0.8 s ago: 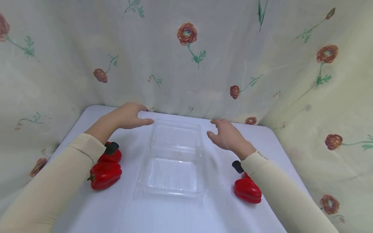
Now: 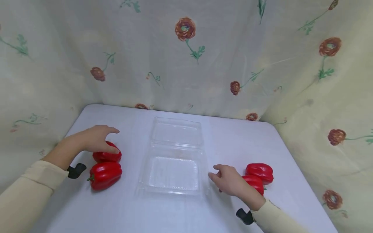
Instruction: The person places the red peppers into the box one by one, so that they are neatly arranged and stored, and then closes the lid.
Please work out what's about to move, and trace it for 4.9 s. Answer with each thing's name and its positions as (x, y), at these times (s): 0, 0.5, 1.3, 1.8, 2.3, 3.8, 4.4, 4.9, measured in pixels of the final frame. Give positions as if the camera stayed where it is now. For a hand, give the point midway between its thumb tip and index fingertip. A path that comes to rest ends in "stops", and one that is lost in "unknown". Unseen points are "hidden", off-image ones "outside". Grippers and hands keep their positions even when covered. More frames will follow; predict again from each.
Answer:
red bell pepper: (108, 153) (109, 153) (121, 146) (148, 145) (162, 152) (166, 158) stops
left hand: (127, 142) (122, 151) (132, 148) (155, 147) (170, 153) (173, 157) (170, 156) (159, 151)

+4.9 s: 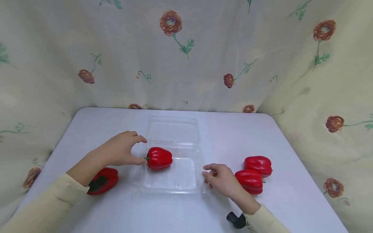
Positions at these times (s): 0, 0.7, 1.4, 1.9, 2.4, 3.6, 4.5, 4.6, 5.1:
red bell pepper: (104, 181) (104, 181) (105, 181) (113, 169) (142, 166) (160, 176) (158, 179) stops
left hand: (153, 151) (124, 166) (117, 175) (123, 165) (149, 163) (166, 174) stops

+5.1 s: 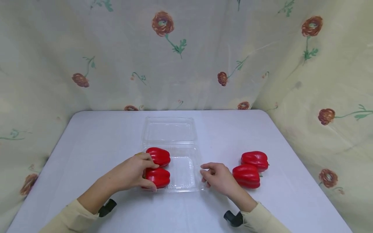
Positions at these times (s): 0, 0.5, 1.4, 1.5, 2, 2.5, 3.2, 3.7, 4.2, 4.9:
red bell pepper: (247, 176) (247, 176) (247, 176) (247, 176) (246, 175) (244, 174) (218, 153) (188, 153) (183, 157) (181, 159)
left hand: (164, 175) (161, 171) (149, 173) stops
right hand: (204, 167) (205, 168) (245, 166) (247, 168) (248, 171) (246, 171) (222, 151) (193, 151) (187, 155) (187, 158)

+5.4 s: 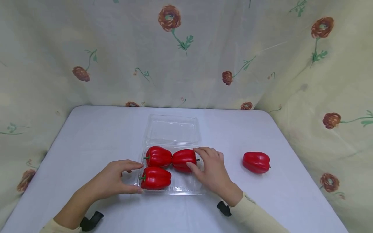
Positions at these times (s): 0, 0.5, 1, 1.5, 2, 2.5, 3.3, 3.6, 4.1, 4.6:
red bell pepper: (256, 162) (256, 162) (257, 162) (256, 159) (233, 156) (204, 170) (185, 177) stops
right hand: (195, 155) (232, 151) (259, 158) (257, 157) (236, 154) (208, 167) (191, 173) stops

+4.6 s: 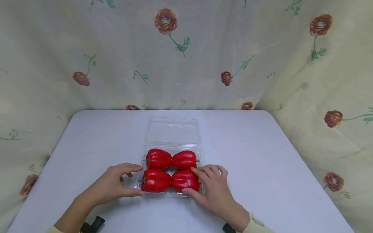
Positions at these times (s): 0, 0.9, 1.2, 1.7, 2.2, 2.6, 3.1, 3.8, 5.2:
clear plastic box with hinged lid: (172, 155) (172, 155) (172, 155) (172, 155) (173, 152) (172, 150) (172, 155) (171, 168) (171, 169)
left hand: (152, 176) (158, 123) (158, 122) (157, 124) (155, 117) (152, 118) (146, 132) (146, 167) (144, 179)
right hand: (191, 175) (200, 127) (201, 123) (203, 127) (204, 123) (206, 125) (208, 137) (207, 164) (207, 176)

